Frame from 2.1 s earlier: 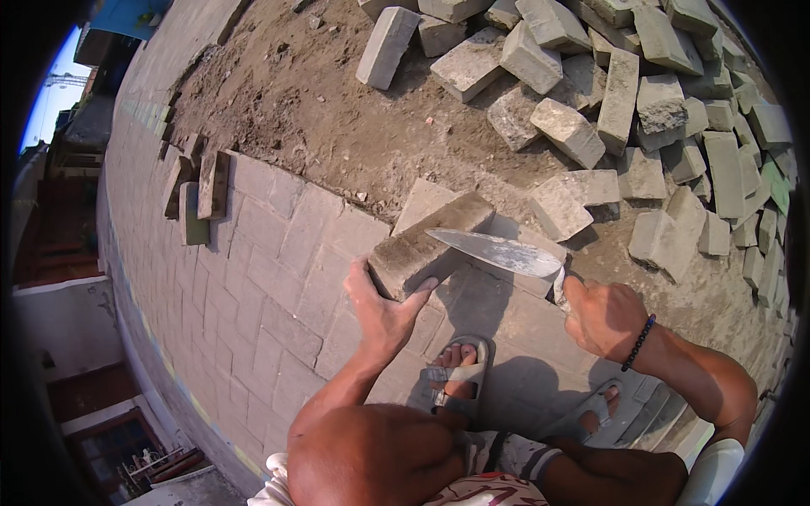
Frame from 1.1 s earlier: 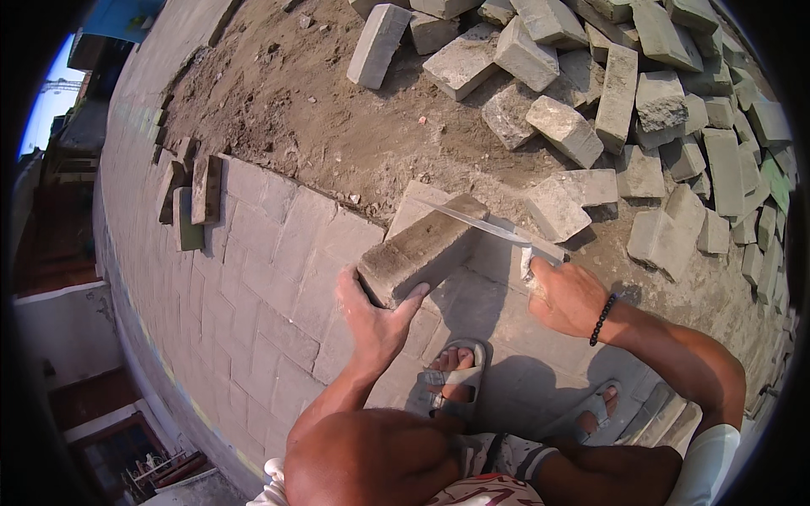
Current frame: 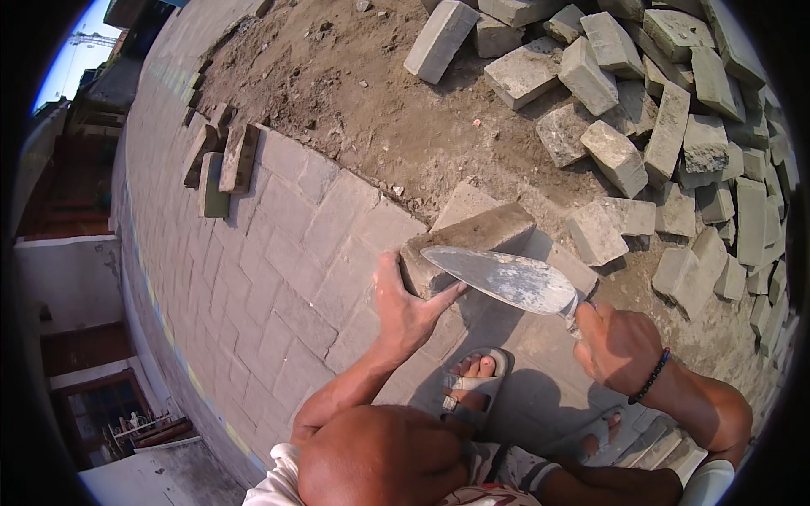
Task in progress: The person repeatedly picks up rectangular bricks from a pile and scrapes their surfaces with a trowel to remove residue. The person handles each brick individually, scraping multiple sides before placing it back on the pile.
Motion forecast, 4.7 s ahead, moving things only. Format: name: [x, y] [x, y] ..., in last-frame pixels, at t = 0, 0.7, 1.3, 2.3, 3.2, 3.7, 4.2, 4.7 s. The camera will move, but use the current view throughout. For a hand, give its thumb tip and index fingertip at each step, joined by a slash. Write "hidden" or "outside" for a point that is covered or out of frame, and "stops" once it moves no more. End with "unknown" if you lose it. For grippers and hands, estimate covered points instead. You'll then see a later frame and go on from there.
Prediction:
metal trowel: [516, 281] [530, 281] [569, 235] [541, 298] [538, 210] [476, 278] [529, 214] [499, 227]
dirt-stained gray brick: [466, 245] [469, 244] [470, 247] [473, 248] [434, 245] [448, 250] [424, 254] [448, 241]
left hand: [462, 286]/[414, 249] [458, 284]/[413, 245] [460, 281]/[411, 245] [463, 287]/[418, 247] [404, 250]/[376, 242] [412, 269]/[409, 273] [387, 276]/[378, 284] [447, 285]/[405, 222]
right hand: [585, 343]/[590, 326] [598, 354]/[607, 333] [595, 311]/[605, 289] [606, 367]/[609, 345] [575, 294]/[583, 272] [537, 333]/[542, 315] [542, 295]/[546, 281] [512, 302]/[513, 288]

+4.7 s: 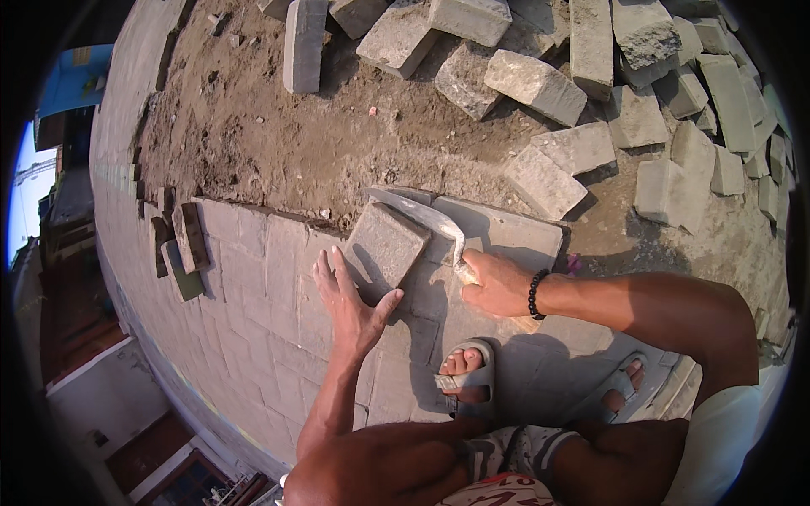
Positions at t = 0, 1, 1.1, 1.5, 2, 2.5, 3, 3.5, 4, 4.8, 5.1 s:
metal trowel: [428, 218] [468, 251] [514, 188] [517, 216] [521, 231] [479, 261] [544, 211] [499, 337] [588, 160] [530, 292] [525, 222]
dirt-stained gray brick: [383, 250] [429, 295] [436, 292] [449, 309] [422, 307] [426, 287] [386, 287] [421, 272] [418, 273] [447, 293] [442, 297]
left hand: [400, 293]/[333, 250] [418, 360]/[393, 242] [429, 370]/[404, 249] [438, 384]/[417, 256] [379, 302]/[417, 258] [374, 262]/[430, 238] [385, 256]/[423, 233] [389, 277]/[425, 255] [376, 258]/[411, 229] [421, 281]/[455, 255] [406, 278]/[450, 262]
right hand: [468, 294]/[469, 275] [553, 300]/[551, 276] [573, 256]/[573, 232] [578, 298]/[576, 266] [591, 317]/[592, 284] [559, 302]/[566, 279] [593, 314]/[590, 273] [589, 340]/[589, 320] [634, 275]/[630, 227] [619, 301]/[616, 276] [623, 260]/[625, 235]

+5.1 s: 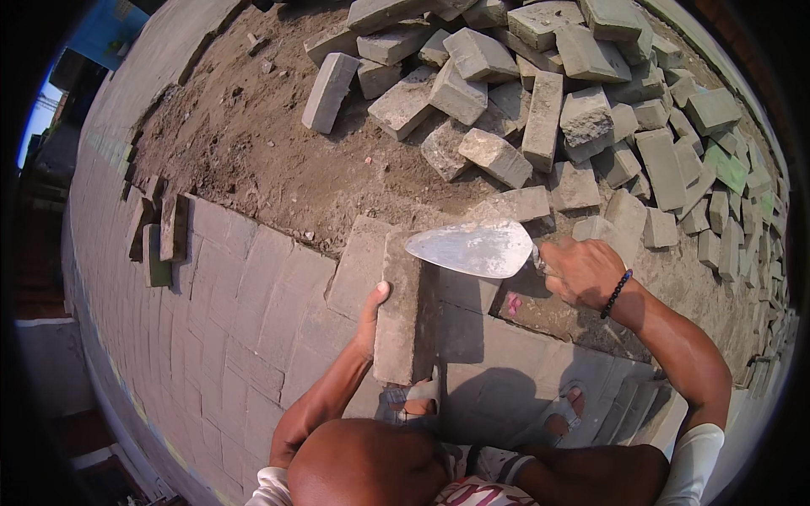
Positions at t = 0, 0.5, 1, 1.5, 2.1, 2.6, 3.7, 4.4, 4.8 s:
metal trowel: [478, 249] [556, 342] [568, 390] [549, 388] [557, 381] [584, 371] [562, 361] [562, 342] [562, 304]
dirt-stained gray brick: [406, 307] [422, 283] [633, 323] [677, 437] [677, 437] [677, 437] [677, 437] [677, 437] hidden
light gray brick: [543, 119] [543, 119] [543, 119] [543, 119] [543, 119] [543, 119] [541, 113] [466, 138] [426, 271]
left hand: [381, 284]/[415, 285] [421, 308]/[396, 228] [582, 332]/[661, 300] [655, 441]/[670, 464] [647, 332]/[677, 329] [494, 298]/[511, 267] [543, 151]/[510, 123] [455, 138]/[433, 78] [407, 287]/[388, 227]
right hand: [555, 279]/[556, 260] [590, 394]/[593, 375] [564, 444]/[567, 435] [553, 440]/[552, 425] [558, 433]/[567, 408] [582, 422]/[590, 406] [574, 416]/[578, 402] [580, 397]/[588, 381] [584, 381]/[586, 359]

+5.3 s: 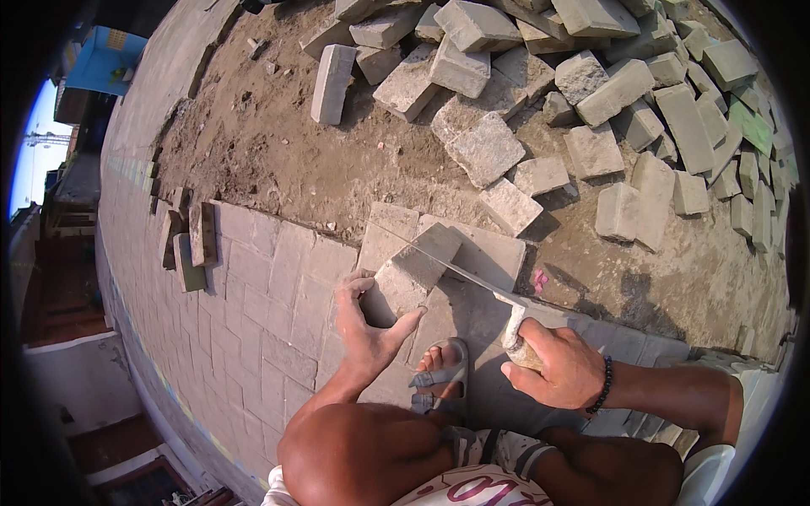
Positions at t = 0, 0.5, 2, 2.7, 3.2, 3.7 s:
metal trowel: [462, 273] [436, 257] [464, 211] [484, 261] [503, 159] [469, 261]
light gray brick: [410, 273] [392, 273] [389, 233] [405, 211] [421, 227] [406, 213]
left hand: [417, 312]/[372, 282] [398, 322]/[346, 301] [425, 281]/[353, 205] [412, 265]/[404, 161] [416, 269]/[423, 172] [406, 271]/[405, 171]
right hand: [509, 369]/[520, 342] [493, 333]/[503, 309] [512, 294]/[513, 267] [564, 260]/[554, 236] [559, 222]/[563, 201] [539, 268]/[542, 242]

